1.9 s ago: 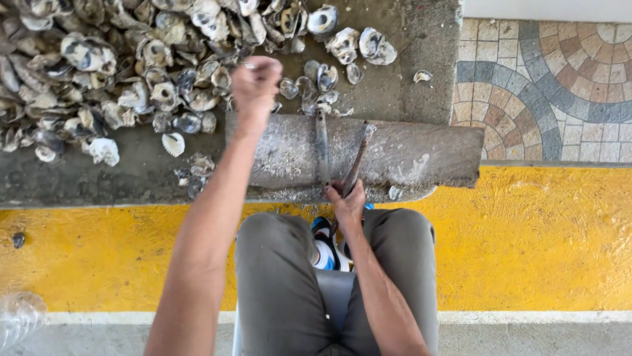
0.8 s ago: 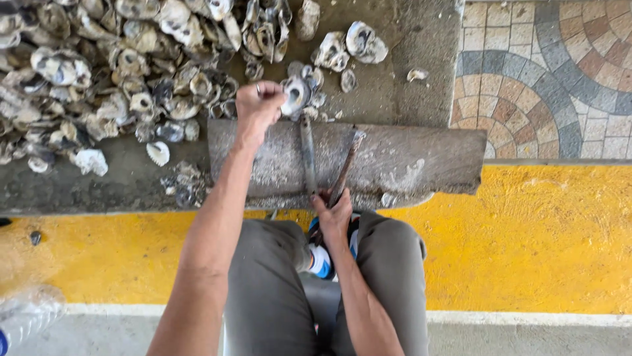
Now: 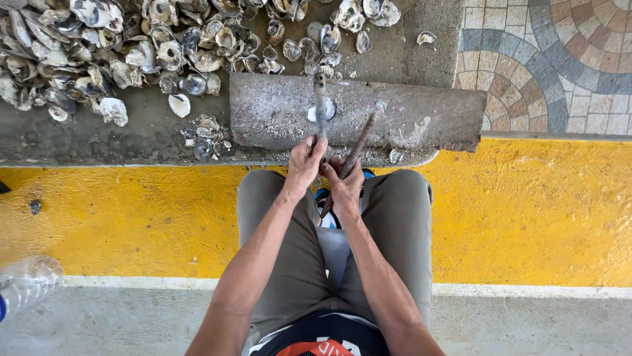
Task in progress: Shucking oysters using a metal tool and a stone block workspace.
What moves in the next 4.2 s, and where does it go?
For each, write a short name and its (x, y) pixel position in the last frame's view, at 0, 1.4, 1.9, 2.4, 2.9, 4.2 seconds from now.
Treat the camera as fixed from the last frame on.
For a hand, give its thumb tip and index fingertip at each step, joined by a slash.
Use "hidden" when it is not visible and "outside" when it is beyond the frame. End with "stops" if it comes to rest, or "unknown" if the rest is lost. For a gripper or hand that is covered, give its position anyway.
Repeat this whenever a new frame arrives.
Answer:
gray metal tool with spike: (321, 114) (281, 127) (285, 127) (281, 129) (280, 130) (290, 131)
rusty metal striking rod: (355, 153) (330, 162) (331, 137) (322, 129) (319, 126) (325, 149)
left hand: (323, 142)/(327, 149) (271, 143)/(268, 136) (273, 148)/(276, 127) (269, 148)/(270, 127) (269, 149)/(272, 127) (272, 150)/(277, 130)
right hand: (325, 166)/(340, 162) (330, 179)/(326, 182) (331, 166)/(331, 156) (334, 155)/(334, 127) (332, 154)/(330, 128) (334, 173)/(335, 146)

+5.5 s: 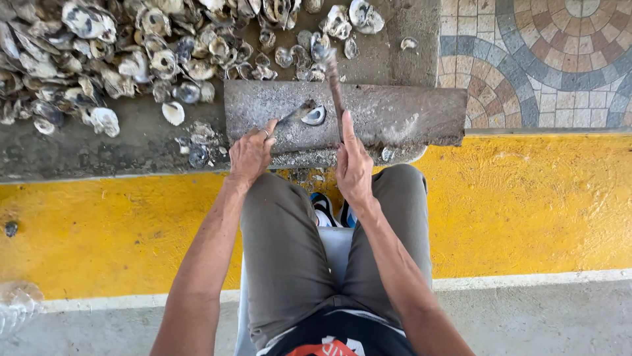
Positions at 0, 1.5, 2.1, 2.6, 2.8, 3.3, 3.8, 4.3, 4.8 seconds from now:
gray metal tool with spike: (288, 120) (285, 114) (285, 118) (287, 119) (288, 119) (287, 116) (291, 109) (297, 129) (263, 103)
rusty metal striking rod: (338, 104) (340, 117) (321, 112) (324, 117) (334, 112) (343, 70) (334, 100) (329, 82) (328, 86)
left hand: (272, 140)/(276, 119) (273, 134)/(273, 116) (273, 136)/(275, 119) (271, 140)/(275, 121) (273, 138)/(276, 119) (272, 136)/(274, 116) (276, 130)/(278, 108) (279, 148)/(288, 123) (258, 127)/(256, 111)
right hand: (343, 142)/(352, 114) (339, 141)/(347, 119) (334, 143)/(332, 113) (334, 136)/(334, 111) (342, 146)/(345, 116) (349, 128)/(358, 96) (337, 132)/(343, 119) (336, 111)/(337, 110) (338, 116)/(340, 111)

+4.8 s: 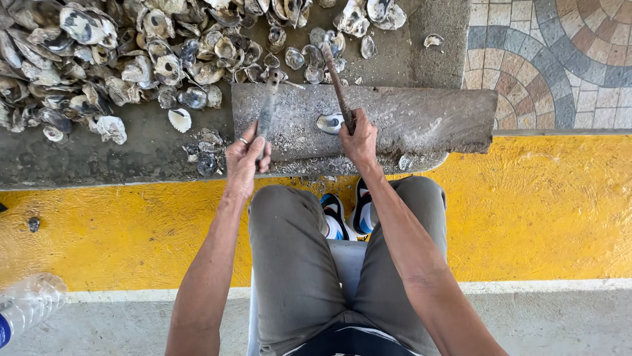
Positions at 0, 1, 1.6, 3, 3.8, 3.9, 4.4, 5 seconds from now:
white oyster shell with dark center: (330, 123) (329, 120) (330, 118) (327, 113) (327, 113) (333, 114) (332, 114) (343, 108)
gray metal tool with spike: (267, 114) (271, 127) (291, 123) (297, 120) (303, 123) (307, 125) (300, 126) (266, 114)
rusty metal striking rod: (338, 91) (336, 90) (332, 86) (335, 115) (358, 86) (349, 84) (342, 83) (360, 81)
left hand: (262, 140)/(260, 122) (267, 151)/(262, 131) (281, 145)/(279, 127) (281, 143)/(285, 121) (287, 144)/(290, 122) (291, 147)/(294, 125) (288, 147)/(287, 130) (263, 139)/(264, 125)
right hand: (347, 123)/(350, 118) (346, 121)/(351, 117) (344, 116)/(350, 112) (346, 144)/(348, 115) (347, 116)/(355, 108) (346, 116)/(346, 116) (349, 117)/(348, 116) (359, 118)/(361, 122)

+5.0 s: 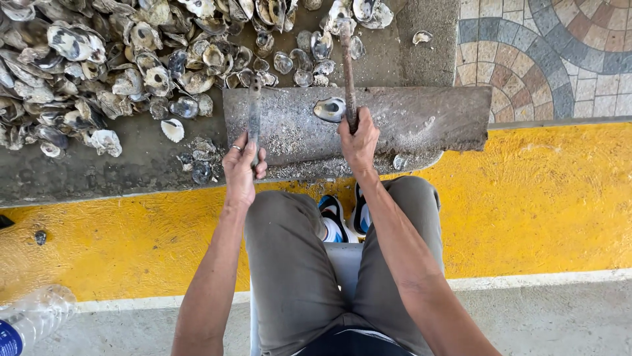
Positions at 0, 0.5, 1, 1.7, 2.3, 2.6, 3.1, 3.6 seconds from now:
white oyster shell with dark center: (330, 109) (325, 120) (324, 134) (321, 151) (307, 138) (255, 157) hidden hidden
gray metal tool with spike: (254, 119) (288, 95) (289, 98) (295, 105) (304, 106) (300, 112) stops
rusty metal striking rod: (349, 79) (336, 83) (341, 98) (356, 98) (344, 115) (340, 118) (345, 115) (334, 110)
left hand: (253, 144)/(253, 130) (303, 126)/(303, 124) (310, 131)/(305, 127) (313, 143)/(315, 143) (300, 142)/(298, 139) (254, 160)/(249, 156) outside/(25, 16) (320, 16)/(317, 19)
right hand: (349, 116)/(352, 120) (341, 126)/(350, 128) (344, 137)/(346, 142) (355, 133)/(360, 133) (344, 143)/(349, 141) (340, 146)/(347, 142) (344, 144)/(347, 142) (332, 140)/(338, 137)

